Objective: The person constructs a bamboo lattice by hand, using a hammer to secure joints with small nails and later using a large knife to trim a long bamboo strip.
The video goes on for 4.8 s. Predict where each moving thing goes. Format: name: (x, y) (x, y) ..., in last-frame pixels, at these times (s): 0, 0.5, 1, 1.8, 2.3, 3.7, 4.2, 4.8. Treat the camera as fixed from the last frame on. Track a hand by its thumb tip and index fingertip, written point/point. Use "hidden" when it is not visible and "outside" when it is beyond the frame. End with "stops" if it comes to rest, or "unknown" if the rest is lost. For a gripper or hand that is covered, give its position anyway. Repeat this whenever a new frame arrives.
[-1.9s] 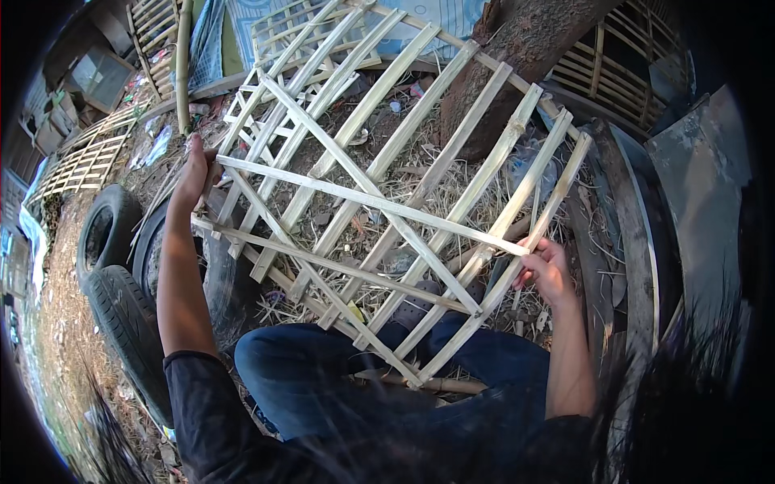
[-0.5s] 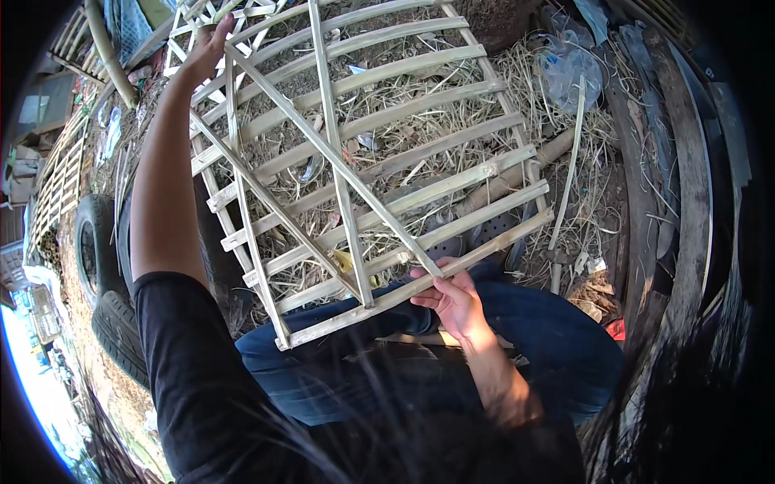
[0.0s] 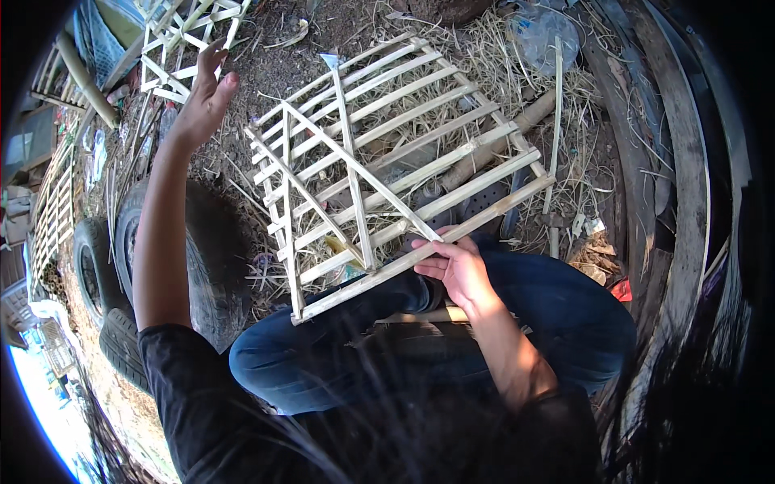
bamboo lattice panel with diagonal braces: (387, 169) (372, 147) (228, 107) (159, 128) (165, 111) (357, 122) (345, 120) (337, 111)
left hand: (236, 72)/(220, 41) (319, 333)/(243, 263) (153, 349)/(150, 315) (156, 356)/(155, 319) (159, 348)/(160, 313) (334, 242)/(317, 228) (394, 246)/(378, 229) (400, 204)/(386, 170)
right hand: (435, 243)/(436, 231) (421, 183)/(422, 172) outside (64, 71)/(87, 53) unknown

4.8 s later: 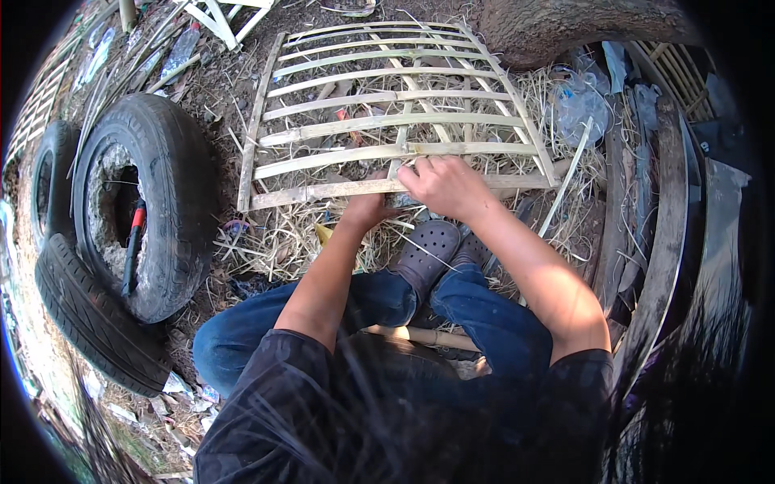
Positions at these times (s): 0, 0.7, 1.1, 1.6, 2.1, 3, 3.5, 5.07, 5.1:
bamboo lattice panel with diagonal braces: (394, 103) (382, 120) (387, 119) (387, 120) (392, 124) (391, 121) (394, 120) (377, 126) (377, 125)
left hand: (399, 214)/(398, 177) (380, 262)/(346, 239) (342, 275)/(326, 235) (365, 288)/(353, 246) (372, 293)/(359, 251) (375, 296)/(362, 255) (369, 268)/(355, 233) (368, 241)/(343, 179) (368, 240)/(343, 179)
right hand: (417, 177)/(414, 172) (402, 205)/(403, 203) (399, 207)/(395, 195) (405, 218)/(402, 186) (397, 224)/(399, 204) (406, 212)/(393, 204) (413, 214)/(396, 204) (402, 217)/(394, 203) (403, 219)/(396, 203)

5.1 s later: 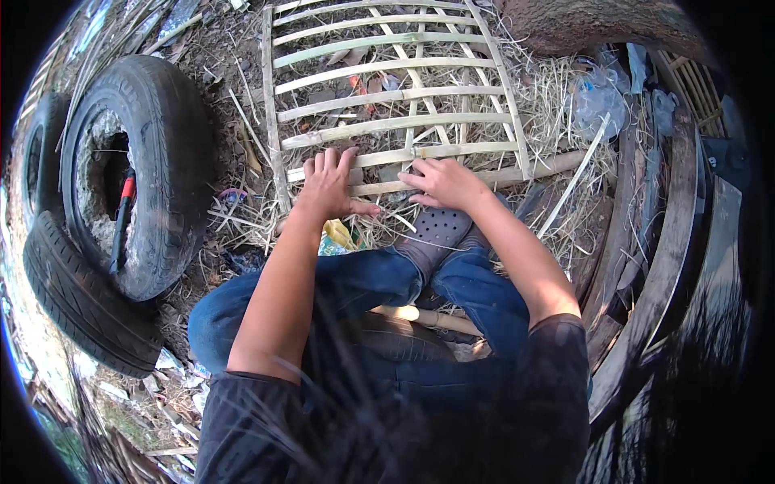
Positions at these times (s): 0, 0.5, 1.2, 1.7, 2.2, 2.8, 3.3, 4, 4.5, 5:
left hand: (376, 215)/(353, 149) (381, 218)/(353, 150) (379, 218)/(354, 149) (374, 214)/(353, 146) (372, 211)/(352, 141) (258, 108)/(223, 74) (173, 212)/(155, 196) (189, 220)/(159, 200) stops
right hand: (413, 195)/(407, 178) (422, 190)/(415, 181) (416, 196)/(416, 180) (378, 250)/(378, 245) (394, 236)/(396, 230) (391, 252)/(392, 242) (261, 197)/(262, 196) (257, 197)/(253, 187) (257, 177)/(253, 170) (251, 202)/(253, 196)

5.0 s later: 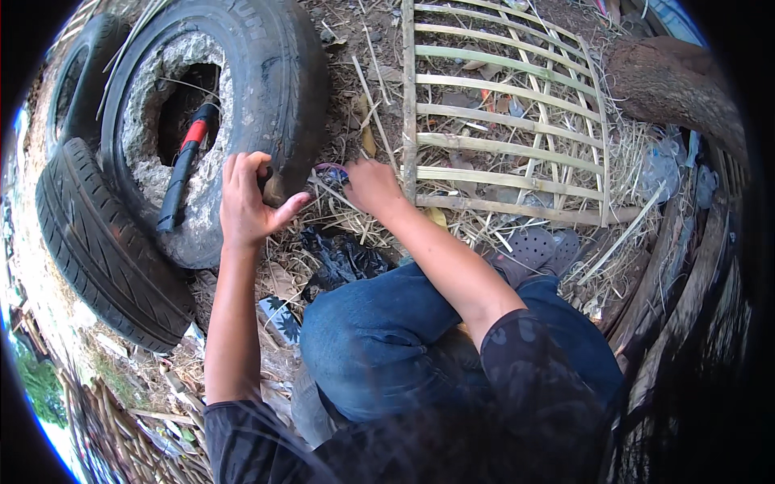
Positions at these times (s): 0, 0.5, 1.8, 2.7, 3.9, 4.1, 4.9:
hammer with pale wooden handle: (579, 303) (579, 303) (579, 303) (579, 303) (579, 303) (571, 303) (626, 324)
left hand: (309, 191)/(268, 159) (284, 166)/(257, 148) (496, 182)/(497, 182) (512, 208)/(512, 202) (495, 194)/(489, 194) (507, 195)/(498, 192) (504, 209)/(504, 204)
right hand: (351, 183)/(353, 177) (513, 199)/(516, 193) (518, 209)/(520, 206) (527, 213)/(526, 203) (555, 309)/(561, 307) (552, 322)/(543, 321) (606, 348)/(608, 348)

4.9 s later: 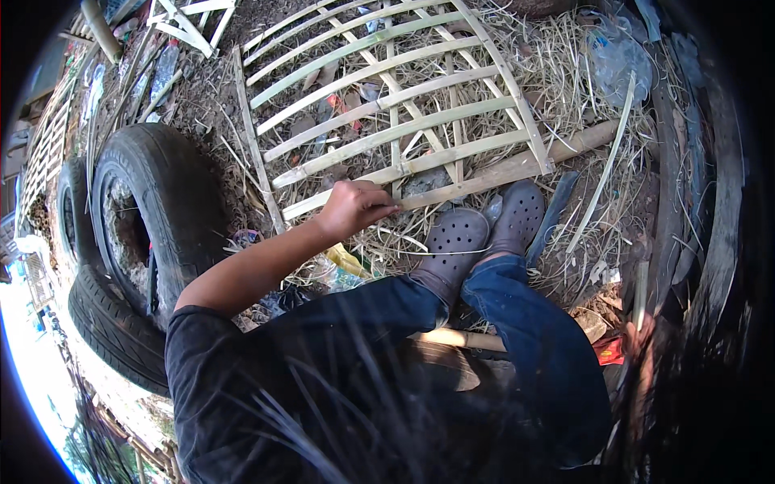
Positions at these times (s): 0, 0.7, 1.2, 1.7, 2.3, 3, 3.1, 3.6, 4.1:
hammer with pale wooden handle: (641, 288) (462, 222) (422, 225) (417, 224) (421, 217) (414, 221) (420, 217) (419, 221) (425, 216)
right hand: (626, 323)/(629, 321) (490, 293)/(512, 293) (454, 287)/(474, 290) (454, 289)/(474, 287) (457, 286)/(480, 286) (458, 289)/(480, 285) (459, 287)/(481, 284) (459, 291)/(478, 287) (462, 282)/(483, 282)

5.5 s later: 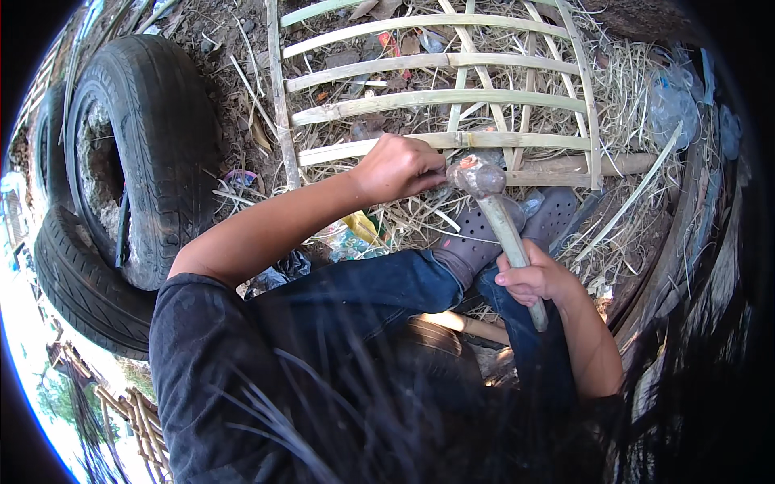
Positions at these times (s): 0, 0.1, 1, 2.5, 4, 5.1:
hammer with pale wooden handle: (493, 208) (495, 214) (490, 206) (489, 205) (480, 238) (517, 227)
left hand: (431, 183)/(430, 170) (431, 184)/(429, 171) (433, 182)/(432, 169) (409, 193)/(451, 125) (430, 200)/(452, 122) (453, 190)/(423, 122)
right hand: (498, 282)/(516, 283) (499, 281)/(517, 283) (501, 280)/(519, 280) (483, 251)/(490, 259) (483, 264)/(489, 267) (505, 262)/(508, 260)

